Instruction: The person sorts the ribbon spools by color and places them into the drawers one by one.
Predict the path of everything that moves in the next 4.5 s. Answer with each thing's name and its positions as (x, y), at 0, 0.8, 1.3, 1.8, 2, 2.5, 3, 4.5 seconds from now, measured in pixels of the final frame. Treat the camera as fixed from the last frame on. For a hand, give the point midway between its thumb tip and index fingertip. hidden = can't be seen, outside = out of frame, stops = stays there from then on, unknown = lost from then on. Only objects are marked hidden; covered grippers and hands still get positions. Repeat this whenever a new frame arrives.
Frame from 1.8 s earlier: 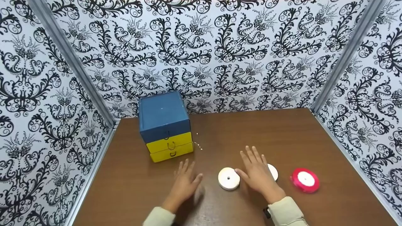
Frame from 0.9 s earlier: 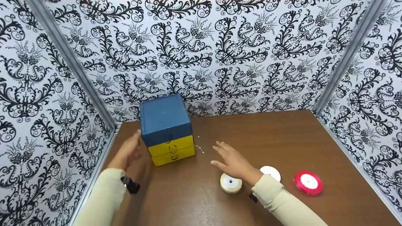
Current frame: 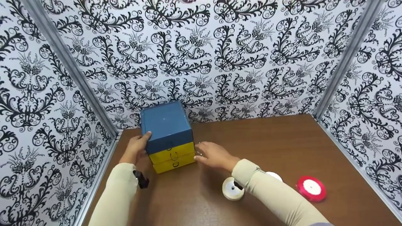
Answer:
blue drawer: (170, 142) (170, 142) (170, 142) (170, 141) (169, 141) (170, 145) (171, 149) (176, 162)
right hand: (196, 153) (179, 152) (172, 152) (167, 151) (166, 151) (167, 157) (170, 166) (178, 195)

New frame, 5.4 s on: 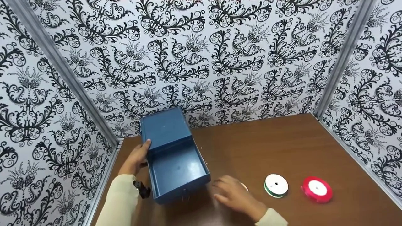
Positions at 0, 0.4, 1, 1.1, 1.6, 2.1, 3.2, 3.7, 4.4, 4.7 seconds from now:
cream ribbon spool: (243, 188) (234, 194) (235, 194) (234, 193) (232, 176) (221, 152) (179, 159) (177, 161) stops
right hand: (215, 193) (229, 190) (232, 196) (232, 195) (228, 179) (219, 157) (179, 168) (178, 169) stops

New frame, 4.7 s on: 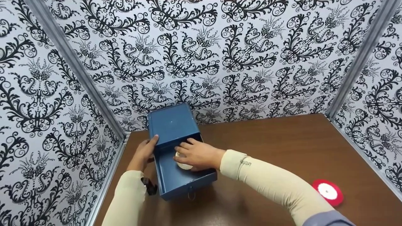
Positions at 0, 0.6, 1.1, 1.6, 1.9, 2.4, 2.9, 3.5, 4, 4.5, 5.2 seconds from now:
blue drawer: (184, 170) (184, 170) (184, 170) (184, 170) (184, 170) (185, 167) (183, 163) (181, 155) (178, 148) (177, 144) (178, 145)
right hand: (183, 166) (186, 164) (208, 167) (218, 184) (204, 194) (191, 198) (185, 195) (181, 175) (179, 160) (178, 155) (187, 157)

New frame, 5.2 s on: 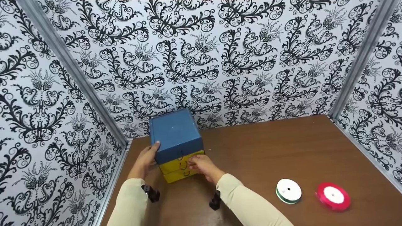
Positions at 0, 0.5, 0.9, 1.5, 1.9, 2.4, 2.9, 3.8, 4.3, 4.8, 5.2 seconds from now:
yellow drawer: (180, 163) (180, 163) (180, 162) (184, 168) (186, 172) (187, 177) (189, 182) stops
right hand: (189, 163) (184, 169) (181, 170) (184, 181) (187, 190) (191, 203) (196, 214) (206, 218) (247, 193) (279, 189) (283, 192)

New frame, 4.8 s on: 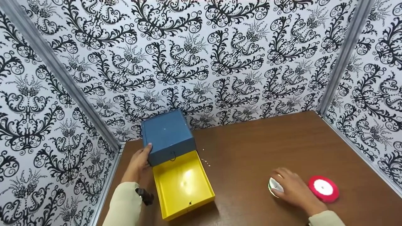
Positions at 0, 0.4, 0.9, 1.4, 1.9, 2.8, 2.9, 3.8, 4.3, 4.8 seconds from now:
green ribbon spool with white sides: (277, 186) (277, 185) (265, 180) (240, 171) (211, 169) (186, 179) (185, 179) (185, 178) stops
right hand: (271, 184) (276, 187) (263, 182) (238, 175) (211, 173) (185, 186) (184, 186) (185, 181) (188, 183) (207, 180)

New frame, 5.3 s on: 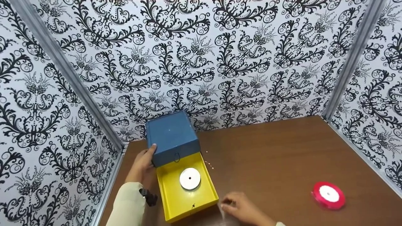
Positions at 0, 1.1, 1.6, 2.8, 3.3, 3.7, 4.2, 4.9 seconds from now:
yellow drawer: (187, 186) (186, 187) (185, 183) (181, 169) (178, 164) stops
right hand: (222, 209) (192, 223) (191, 215) (181, 178) (180, 174) (186, 177) (183, 180) (184, 182)

